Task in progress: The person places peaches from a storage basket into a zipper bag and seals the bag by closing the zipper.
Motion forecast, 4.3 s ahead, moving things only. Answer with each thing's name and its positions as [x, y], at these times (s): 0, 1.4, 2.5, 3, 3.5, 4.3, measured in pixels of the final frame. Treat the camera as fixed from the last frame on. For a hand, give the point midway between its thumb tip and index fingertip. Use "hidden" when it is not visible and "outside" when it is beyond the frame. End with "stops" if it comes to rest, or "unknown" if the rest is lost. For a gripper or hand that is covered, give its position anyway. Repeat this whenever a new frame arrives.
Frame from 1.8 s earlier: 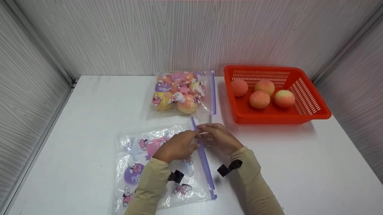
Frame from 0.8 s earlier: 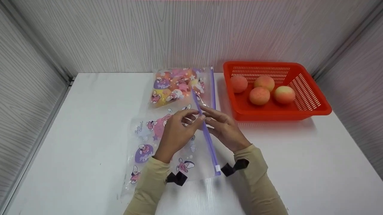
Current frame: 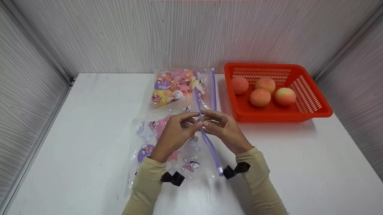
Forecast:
clear cartoon-printed zipper bag: [171, 146] [186, 138] [180, 142] [179, 142] stops
pink and pale yellow peach: [260, 97] [260, 97] [260, 97] [259, 99] [262, 97] [232, 99]
left hand: [199, 115] [165, 119] [191, 116] stops
right hand: [199, 115] [226, 117] [269, 70] [253, 95] [260, 89] [235, 94]

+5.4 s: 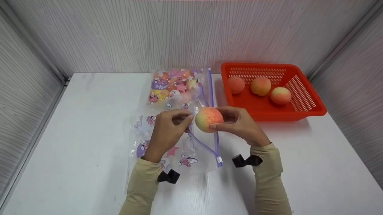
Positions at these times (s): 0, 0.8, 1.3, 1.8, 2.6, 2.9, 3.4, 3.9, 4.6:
pink and pale yellow peach: [281, 96] [281, 96] [281, 96] [279, 95] [273, 100] [272, 91] [252, 80] [222, 96] [208, 112]
right hand: [208, 115] [228, 98] [277, 71] [275, 91] [269, 96] [269, 87] [253, 74] [226, 93] [210, 110]

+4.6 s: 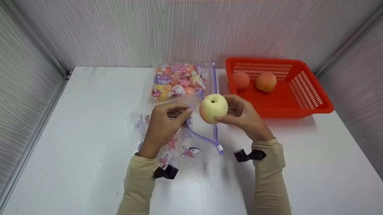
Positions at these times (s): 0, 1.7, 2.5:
right hand: [214, 106] [241, 75] unknown

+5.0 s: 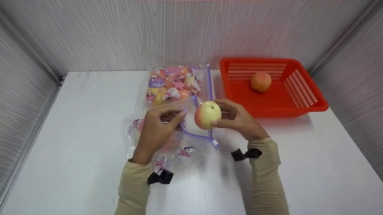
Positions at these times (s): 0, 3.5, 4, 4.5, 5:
pink and pale yellow peach: [208, 115] [183, 150] stops
golden yellow and red peach: [261, 82] [259, 87] [258, 95] [254, 97] [247, 82]
right hand: [208, 110] [257, 84] [257, 89] [250, 93] [246, 78]

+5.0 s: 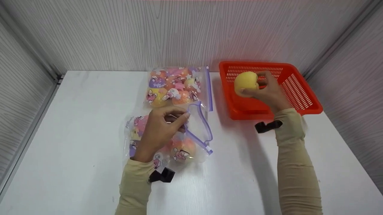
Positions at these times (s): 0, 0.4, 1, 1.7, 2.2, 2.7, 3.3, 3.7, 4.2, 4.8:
clear cartoon-printed zipper bag: [168, 139] [167, 139] [168, 138] [167, 138] [167, 138] [167, 137] [165, 133] [167, 129] [181, 129] [188, 125]
golden yellow and red peach: [247, 84] [232, 90] [216, 104] [206, 119] [190, 122] [190, 122] [180, 115] [177, 107] [185, 104] [178, 112]
left hand: [187, 112] [187, 112] [187, 111] [186, 111] [186, 110] [184, 109] [175, 101] [168, 98] [169, 101] [150, 86]
right hand: [245, 80] [232, 87] [216, 103] [206, 115] [213, 110] [196, 146] [198, 128] [202, 108] [214, 98] [226, 97]

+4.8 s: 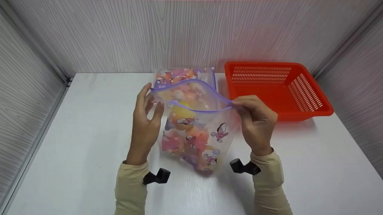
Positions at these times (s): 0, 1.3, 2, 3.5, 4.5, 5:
clear cartoon-printed zipper bag: [191, 128] [193, 126] [194, 126] [200, 128] [198, 129] [198, 130]
left hand: [154, 89] [136, 95] [242, 98] [218, 97] [159, 99] [147, 104]
right hand: [231, 100] [251, 95] stops

